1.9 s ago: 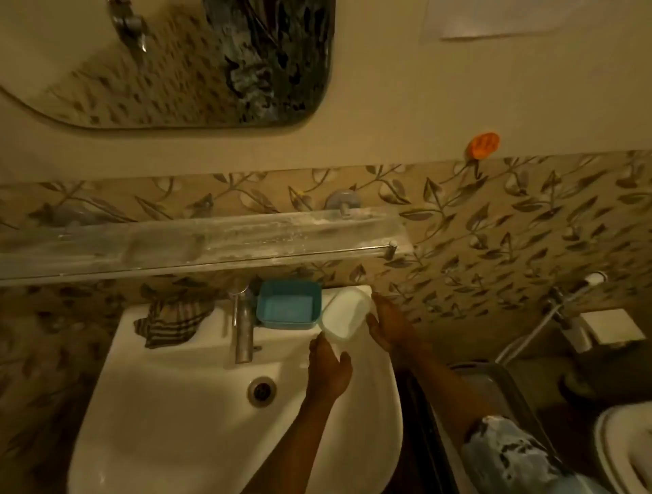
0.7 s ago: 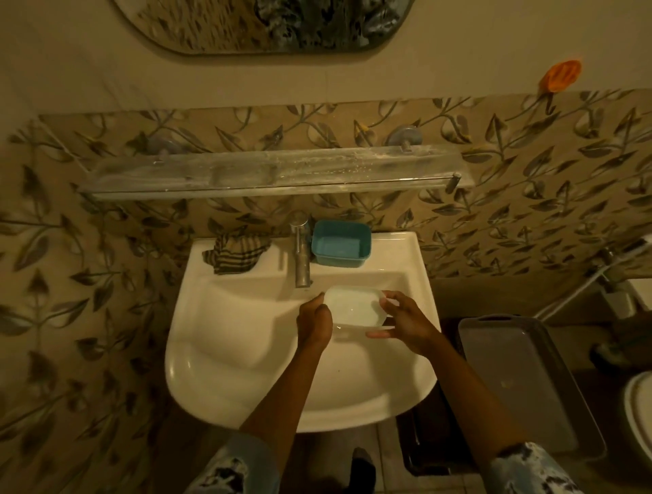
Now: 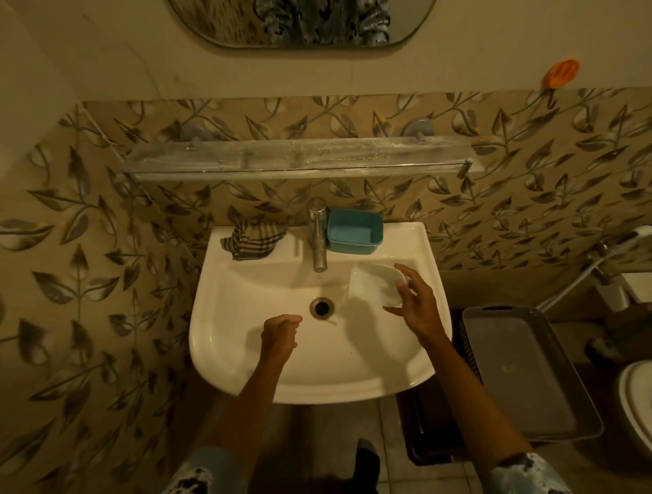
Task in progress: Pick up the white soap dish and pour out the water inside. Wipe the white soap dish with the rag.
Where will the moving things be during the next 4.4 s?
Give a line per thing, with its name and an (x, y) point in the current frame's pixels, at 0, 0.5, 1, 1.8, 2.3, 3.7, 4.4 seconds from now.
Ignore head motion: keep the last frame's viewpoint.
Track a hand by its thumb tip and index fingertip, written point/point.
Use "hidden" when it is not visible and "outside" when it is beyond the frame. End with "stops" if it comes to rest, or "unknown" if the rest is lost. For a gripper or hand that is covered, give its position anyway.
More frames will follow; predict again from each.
white soap dish: (377, 285) (372, 255) (363, 238) (355, 244) (353, 291) (358, 293) (369, 328)
striped rag: (254, 240) (254, 240) (254, 240) (254, 240) (254, 240) (295, 270) (354, 295)
left hand: (291, 325)/(301, 320) (285, 329)/(295, 324) (289, 334)/(299, 329) (318, 243)/(329, 234) (316, 283)/(324, 285) (303, 255)/(302, 260) (353, 330)/(366, 312)
right hand: (398, 280)/(396, 267) (391, 254)/(386, 235) (383, 251)/(380, 226) (379, 259)/(373, 236) (359, 301)/(363, 275) (371, 277)/(347, 278) (369, 294)/(348, 299)

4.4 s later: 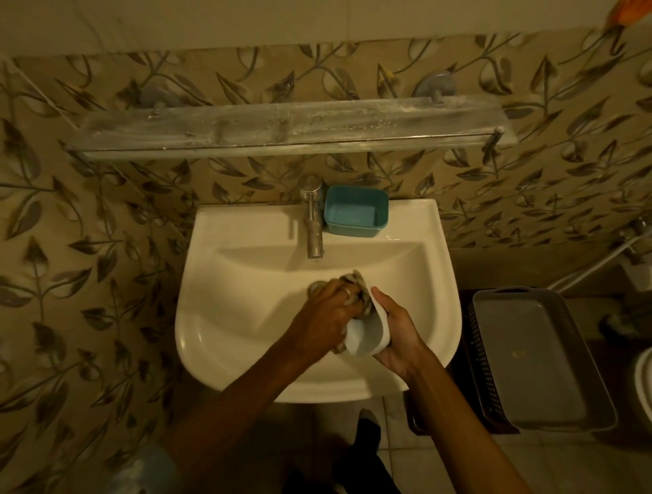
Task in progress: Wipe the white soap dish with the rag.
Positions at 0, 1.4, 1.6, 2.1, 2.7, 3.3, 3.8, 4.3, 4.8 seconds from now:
white soap dish: (368, 328) (386, 319) (387, 313) (398, 275) (395, 294) (397, 287) (388, 301) (374, 322) (397, 337)
striped rag: (351, 289) (354, 286) (371, 277) (370, 347) (384, 287) (372, 297) (380, 323) (342, 327) (356, 360)
left hand: (350, 329)/(365, 309) (363, 328)/(380, 316) (360, 304)/(378, 289) (396, 312)/(409, 310) (379, 300)/(379, 280) (372, 310)/(386, 287) (372, 285)/(383, 247) (354, 284)/(371, 266) (363, 299)/(374, 279)
right hand: (369, 290)/(345, 294) (393, 283)/(371, 283) (396, 280)/(379, 273) (411, 257)/(396, 237) (402, 269)/(393, 250) (415, 259)/(384, 263) (399, 275)/(392, 259) (362, 289)/(362, 267) (363, 298)/(373, 300)

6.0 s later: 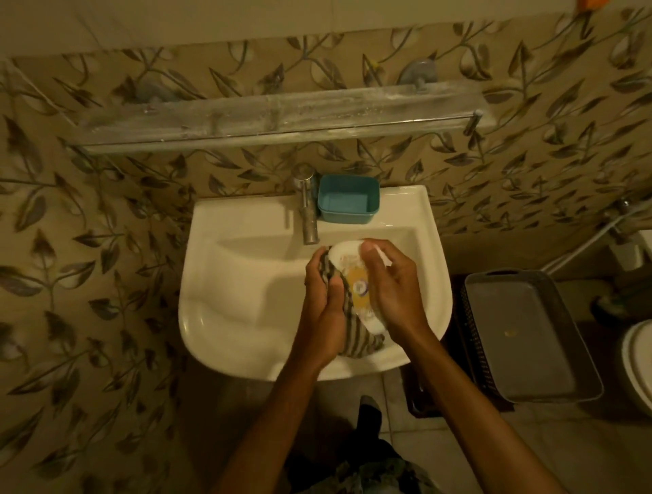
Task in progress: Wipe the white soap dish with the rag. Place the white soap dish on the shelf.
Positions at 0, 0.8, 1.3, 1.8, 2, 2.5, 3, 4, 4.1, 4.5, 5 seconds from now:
white soap dish: (358, 285) (348, 298) (361, 288) (368, 253) (362, 237) (359, 247) (373, 256) (377, 251) (376, 250) (368, 253) (283, 211)
striped rag: (351, 326) (320, 332) (331, 326) (344, 283) (327, 258) (338, 286) (349, 284) (262, 189) (267, 192) (268, 206) (268, 206)
left hand: (333, 272)/(326, 243) (313, 267)/(319, 255) (345, 251)/(353, 244) (352, 221)/(360, 211) (315, 228)/(320, 216) (326, 243)/(328, 215) (351, 218)/(358, 205) (240, 174)/(245, 172) (246, 180)/(243, 186) (254, 211)/(242, 210) (265, 228)/(249, 185)
right hand: (364, 247)/(353, 245) (344, 268)/(342, 272) (351, 233)/(349, 247) (374, 197)/(370, 220) (389, 201)/(379, 219) (391, 238)/(368, 230) (390, 239)/(369, 231) (382, 257)/(379, 263) (382, 270)/(373, 260) (370, 283)/(368, 283) (305, 246)/(299, 207)

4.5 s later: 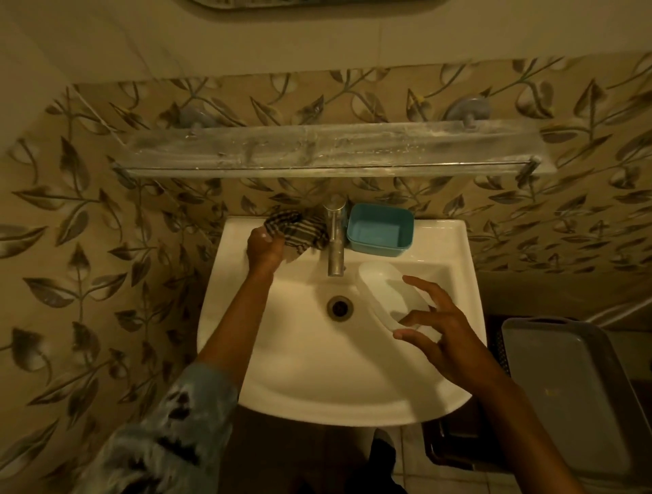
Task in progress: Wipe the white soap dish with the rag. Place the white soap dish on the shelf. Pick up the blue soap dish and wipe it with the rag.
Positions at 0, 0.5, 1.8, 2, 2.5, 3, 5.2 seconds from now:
white soap dish: (395, 298) (306, 252) (272, 141) stops
striped rag: (298, 231) (298, 231) (298, 231) (298, 231) (300, 231) (276, 244) (352, 267)
blue soap dish: (380, 228) (380, 228) (380, 228) (380, 228) (377, 229) (384, 258) (393, 297)
left hand: (281, 236)/(269, 232) (286, 267)/(275, 219) (251, 157)/(238, 127) (202, 176)/(199, 162) (296, 247)/(297, 220) (274, 232)/(267, 227) (360, 260)/(364, 236)
right hand: (394, 334)/(392, 332) (326, 295)/(324, 250) (298, 161)/(321, 132) (364, 203)/(363, 199) (388, 253)/(382, 233) (402, 256)/(385, 255) (415, 268)/(408, 289)

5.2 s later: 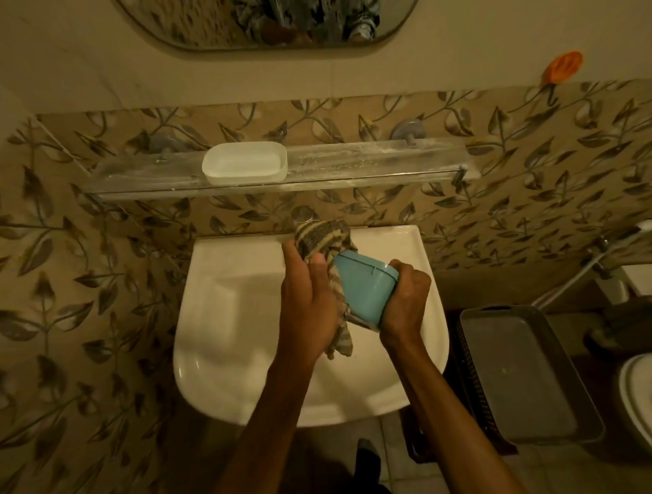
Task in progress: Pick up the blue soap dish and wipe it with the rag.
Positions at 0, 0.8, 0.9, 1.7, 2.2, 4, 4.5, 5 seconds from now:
striped rag: (328, 263) (330, 255) (391, 279) (348, 230) (417, 251) hidden (422, 298) (387, 275)
blue soap dish: (365, 288) (366, 293) (331, 270) (373, 276) (316, 243) hidden hidden (372, 333)
left hand: (334, 257)/(335, 236) (326, 258)/(317, 225) (390, 291)/(397, 258) (334, 231)/(325, 206) (379, 243)/(386, 205) unknown
right hand: (380, 262)/(377, 281) (387, 263)/(375, 285) (378, 277)/(371, 292) (382, 239)/(368, 252) (383, 256)/(386, 251) unknown

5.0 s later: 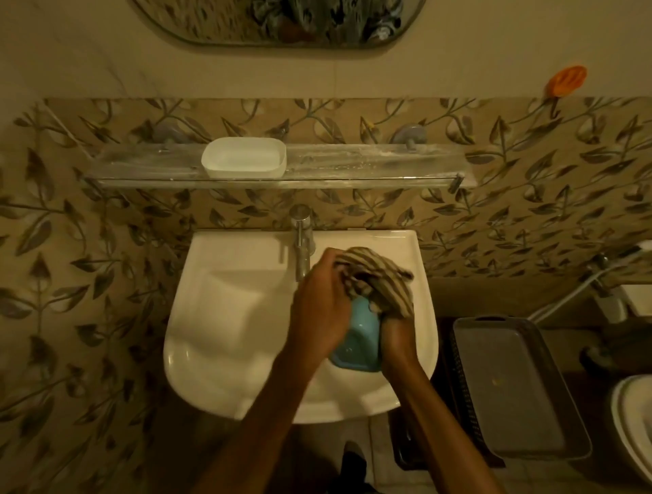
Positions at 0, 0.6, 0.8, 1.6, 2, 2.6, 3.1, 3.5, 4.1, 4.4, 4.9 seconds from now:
striped rag: (375, 277) (310, 262) (345, 268) (392, 308) (387, 300) (373, 285) (394, 291) (302, 320) (309, 343) (304, 340) (347, 288)
blue soap dish: (360, 334) (375, 300) (373, 308) (407, 300) (402, 328) (386, 316) (413, 260) (383, 283) (348, 298) (371, 308) (381, 315)
left hand: (345, 269)/(354, 253) (309, 241)/(309, 216) (357, 250)/(360, 236) (380, 308)/(390, 266) (380, 266)/(373, 243) (371, 248)/(367, 235) (405, 290)/(389, 240) (313, 276)/(324, 287) (315, 310)/(306, 279) (337, 294)/(322, 282) (361, 300)/(335, 269)
right hand: (371, 305)/(353, 309) (403, 279)/(375, 272) (403, 280)/(377, 269) (434, 283)/(404, 270) (417, 300)/(390, 284) (404, 281)/(382, 272) (406, 270)/(391, 259) (403, 273)/(391, 266) (339, 333)/(348, 277) (388, 291)/(378, 282) (397, 284)/(383, 283)

